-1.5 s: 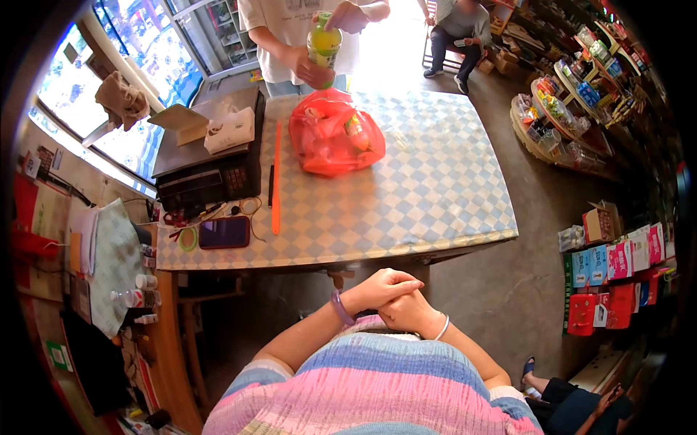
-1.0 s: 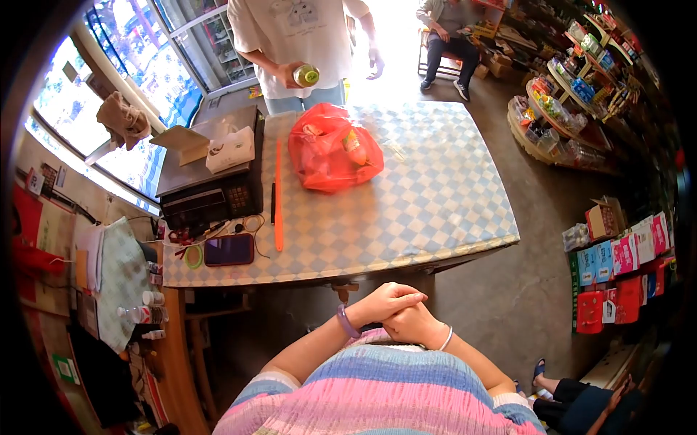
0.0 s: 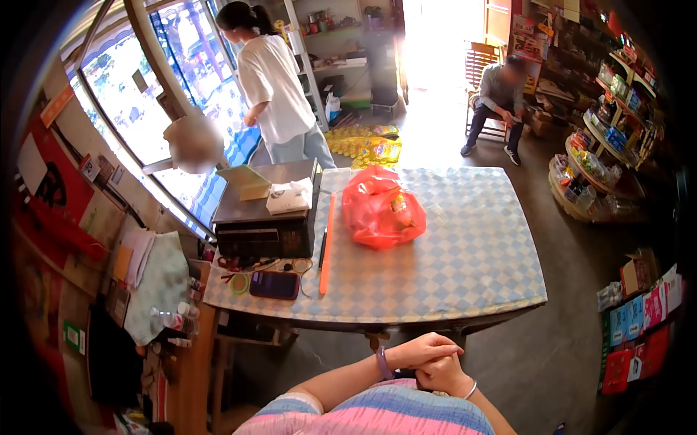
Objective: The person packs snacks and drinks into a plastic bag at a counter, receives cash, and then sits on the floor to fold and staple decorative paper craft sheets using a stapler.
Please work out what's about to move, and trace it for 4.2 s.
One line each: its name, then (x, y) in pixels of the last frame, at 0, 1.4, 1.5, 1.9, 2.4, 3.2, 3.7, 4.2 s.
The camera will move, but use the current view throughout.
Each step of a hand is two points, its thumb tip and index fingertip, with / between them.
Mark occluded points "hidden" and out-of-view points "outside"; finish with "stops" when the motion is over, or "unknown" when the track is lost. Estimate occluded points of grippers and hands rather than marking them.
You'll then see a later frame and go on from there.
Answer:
left hand: (457, 349)/(462, 356) (538, 307)/(537, 285) (555, 311)/(556, 293) (588, 311)/(590, 298) (588, 252)/(587, 242) (579, 171)/(575, 165) (519, 131)/(514, 128) (478, 96)/(475, 95)
right hand: (420, 366)/(413, 366) (593, 315)/(574, 304) (601, 314)/(588, 304) (616, 311)/(608, 305) (588, 297)/(583, 300) (576, 218)/(577, 221) (540, 181)/(539, 181) (516, 169)/(519, 171)

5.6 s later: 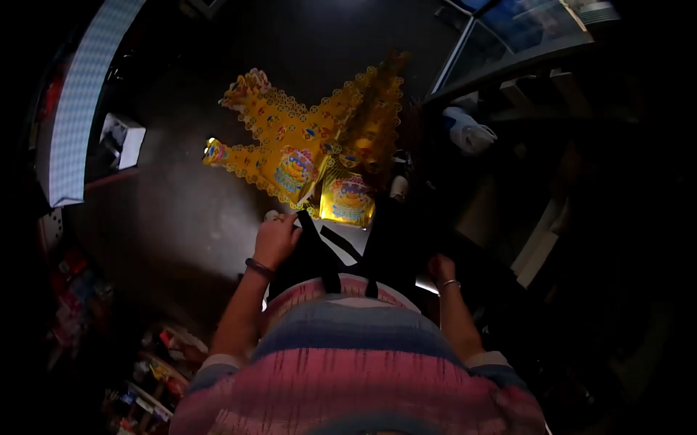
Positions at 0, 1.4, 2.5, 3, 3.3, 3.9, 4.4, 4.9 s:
folded gold paper craft cone: (357, 158) (348, 170) (351, 175) (360, 175) (358, 182) (349, 184) (355, 185) (359, 186)
left hand: (300, 232)/(295, 218) (338, 223)/(337, 221) (341, 231)/(342, 227) (320, 216)/(320, 214) (334, 218)/(329, 215) (358, 240)/(354, 236) (382, 224)/(379, 220) (382, 221)/(379, 215)
right hand: (436, 256)/(431, 260) (380, 167)/(379, 164) (374, 187)/(373, 187) (386, 192)/(384, 191) (378, 213)/(386, 214) (362, 201)/(361, 200) (385, 210)/(386, 208) (389, 214)/(384, 215)

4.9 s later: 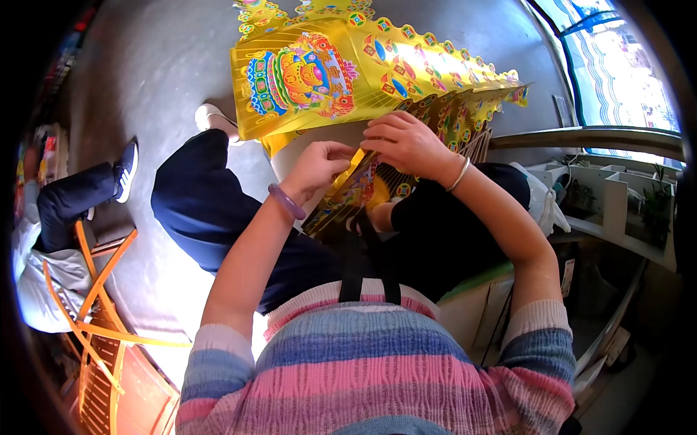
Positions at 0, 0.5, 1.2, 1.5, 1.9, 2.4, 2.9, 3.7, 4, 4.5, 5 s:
folded gold paper craft cone: (365, 92) (361, 84) (379, 75) (376, 74) (381, 76) (386, 75) (413, 50) (404, 81) (388, 86) (385, 93) (376, 94)
left hand: (351, 163)/(355, 153) (327, 133)/(339, 115) (352, 159)/(349, 148) (347, 162)/(348, 147) (345, 158)/(348, 151) (340, 161)/(341, 147) (262, 88)/(272, 73) (361, 178)/(364, 167) (366, 190)/(357, 168) (327, 178)/(325, 177) (330, 178)/(329, 182)
right hand: (381, 153)/(372, 144) (382, 154)/(383, 152) (389, 149)/(390, 145) (387, 148)/(389, 144) (387, 144)/(387, 134) (401, 141)/(403, 136) (407, 45)/(406, 41) (434, 130)/(421, 147) (428, 139)/(419, 148) (429, 135)/(419, 147) (364, 176)/(360, 183)

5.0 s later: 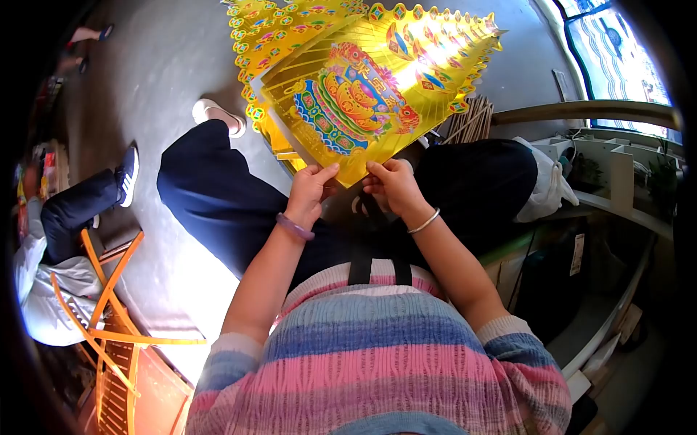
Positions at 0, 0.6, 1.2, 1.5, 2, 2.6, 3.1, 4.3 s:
folded gold paper craft cone: (376, 78) (375, 81) (378, 80) (385, 78) (409, 78) (402, 66) (401, 58) (346, 74)
white stapler: hidden hidden hidden hidden hidden (435, 132) hidden (363, 177)
left hand: (336, 164)/(335, 168) (343, 170)/(339, 166) (357, 170)/(351, 162) (354, 168)/(350, 162) (336, 162)/(334, 157) (332, 165)/(327, 151) (336, 161)/(331, 149) (333, 144)/(327, 138)
right hand: (370, 160)/(366, 167) (370, 161)/(367, 169) (369, 162)/(365, 167) (380, 164)/(376, 174) (497, 166)/(491, 165) (431, 142)/(435, 135) (453, 156)/(449, 158) (377, 206)/(374, 205)

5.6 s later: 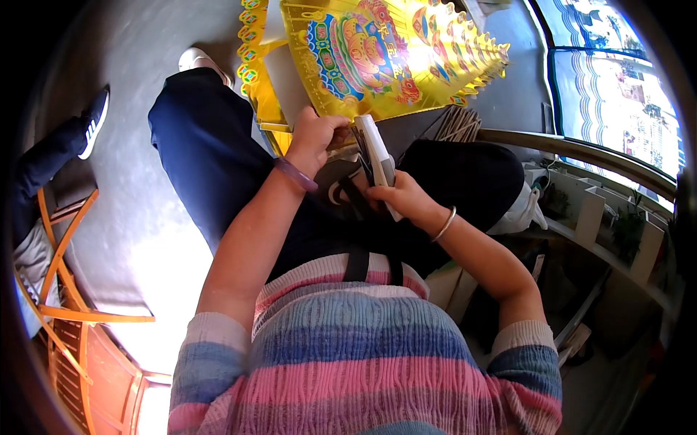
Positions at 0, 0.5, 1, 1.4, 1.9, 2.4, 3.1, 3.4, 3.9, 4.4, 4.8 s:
folded gold paper craft cone: (392, 57) (380, 44) (379, 39) (384, 38) (399, 27) stops
white stapler: (376, 158) (362, 140) (388, 152) stops
bunch of banknotes: hidden outside outside (494, 17) (417, 83) (411, 83) (403, 95) (396, 87) (407, 84) (402, 88) (405, 90)
left hand: (345, 116)/(342, 111) (315, 103)/(309, 100) (317, 108)/(294, 96) (307, 102)/(287, 86) (417, 80)/(419, 66) (400, 85)/(403, 68) (399, 92)/(404, 69) (408, 101)/(409, 72) (412, 78)/(418, 67) (416, 73)/(422, 66) (415, 86)/(423, 76)
right hand: (371, 194)/(371, 194) (377, 149)/(385, 137) (466, 56)/(452, 56) (509, 18)/(503, 9) (445, 88)/(447, 65) (471, 94)/(449, 70) (469, 106)/(450, 73) (450, 90)/(432, 75) (433, 90)/(420, 76) (433, 89)/(416, 85) (436, 89)/(420, 81)

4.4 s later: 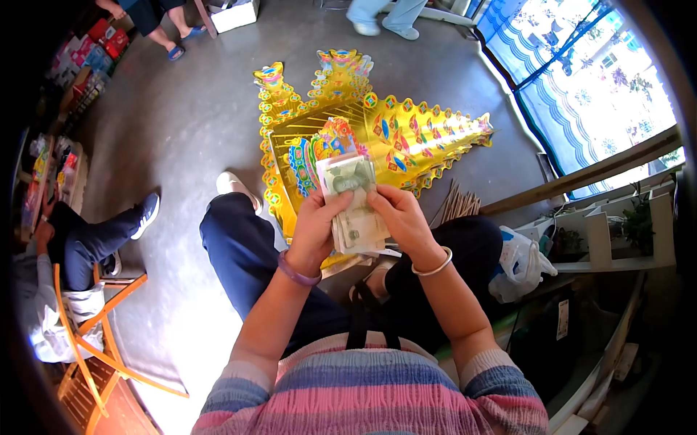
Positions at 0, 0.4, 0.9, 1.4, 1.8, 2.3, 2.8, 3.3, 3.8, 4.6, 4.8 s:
bunch of banknotes: (353, 202) (354, 204) (358, 220) (348, 217) (352, 230) (352, 236) (349, 236) (354, 237) (351, 231) (98, 186) (64, 219)
left hand: (348, 193)/(355, 186) (348, 202)/(356, 192) (348, 209)/(352, 188) (350, 215)/(336, 184) (353, 224)/(355, 192) (355, 219)/(364, 203) (350, 221)/(360, 208) (363, 246)/(374, 217) (356, 252)/(364, 237) (94, 187)/(95, 172) (61, 218)/(57, 219)
right hand: (369, 198)/(361, 198) (369, 198)/(361, 194) (383, 201)/(373, 195) (363, 204)/(357, 183) (360, 216)/(355, 204) (363, 218)/(361, 201) (369, 219)/(371, 196) (366, 235)/(369, 227) (356, 234)/(359, 231) (371, 228)/(369, 225) (362, 236)/(360, 230)

